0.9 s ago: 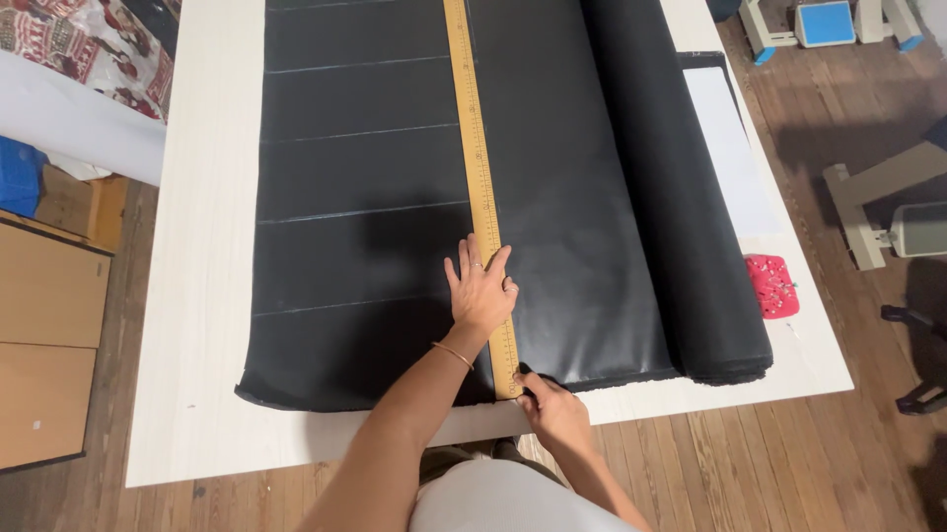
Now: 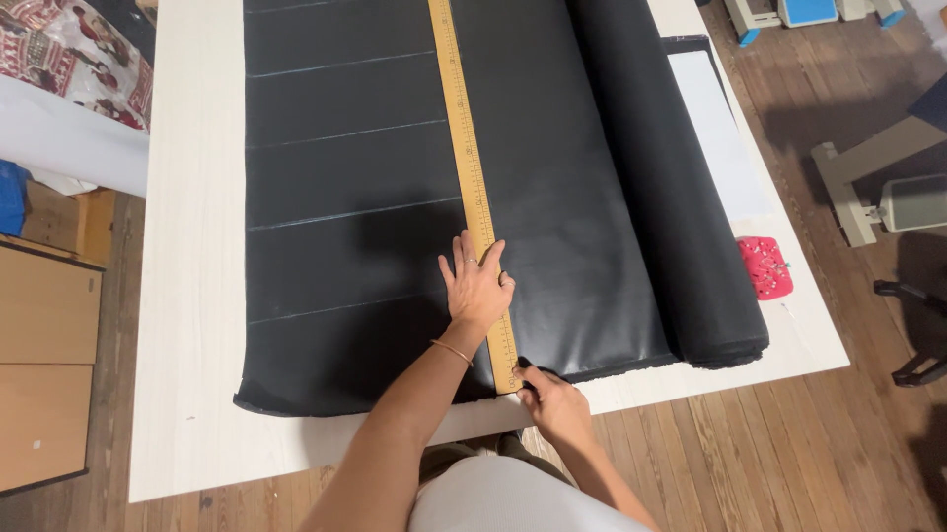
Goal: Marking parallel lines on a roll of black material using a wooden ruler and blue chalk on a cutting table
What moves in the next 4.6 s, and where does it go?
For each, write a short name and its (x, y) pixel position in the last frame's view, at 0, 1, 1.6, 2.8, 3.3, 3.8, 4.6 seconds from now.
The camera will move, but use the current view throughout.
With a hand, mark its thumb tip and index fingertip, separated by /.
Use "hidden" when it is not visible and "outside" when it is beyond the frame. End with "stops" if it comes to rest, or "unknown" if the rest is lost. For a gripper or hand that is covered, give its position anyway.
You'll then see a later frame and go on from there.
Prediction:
blue tailor's chalk: hidden hidden hidden (565, 378) (524, 376) (507, 301) (494, 178)
left hand: (499, 278)/(501, 243) (500, 278)/(501, 244) (499, 278)/(500, 244) (493, 324)/(484, 266) (498, 345)/(483, 270) (490, 344)/(479, 269) (453, 180)/(442, 140)
right hand: (524, 391)/(518, 374) (525, 392)/(518, 374) (527, 391)/(518, 376) (563, 391)/(567, 377) (524, 387)/(529, 384) (509, 307)/(515, 307) (495, 184)/(501, 185)

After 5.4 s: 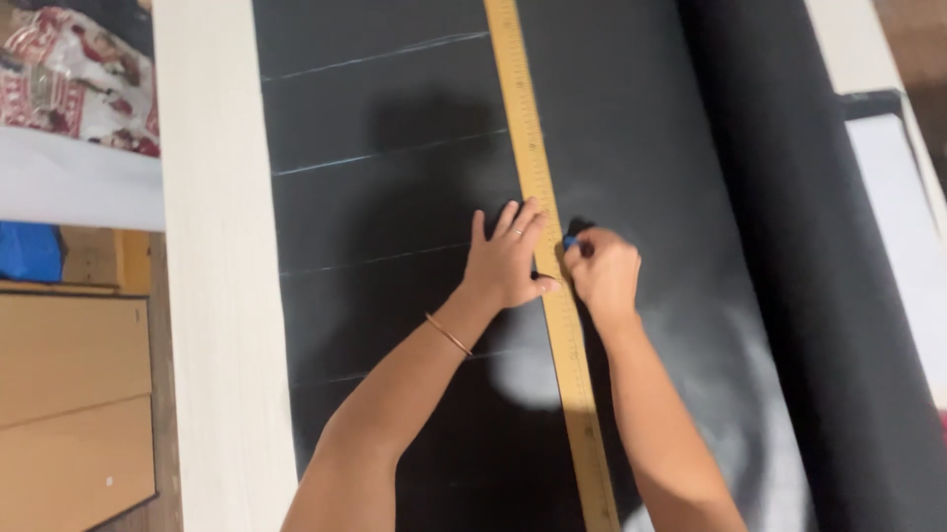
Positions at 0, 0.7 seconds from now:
right hand: (573, 245)/(576, 242) (530, 20)/(525, 20)

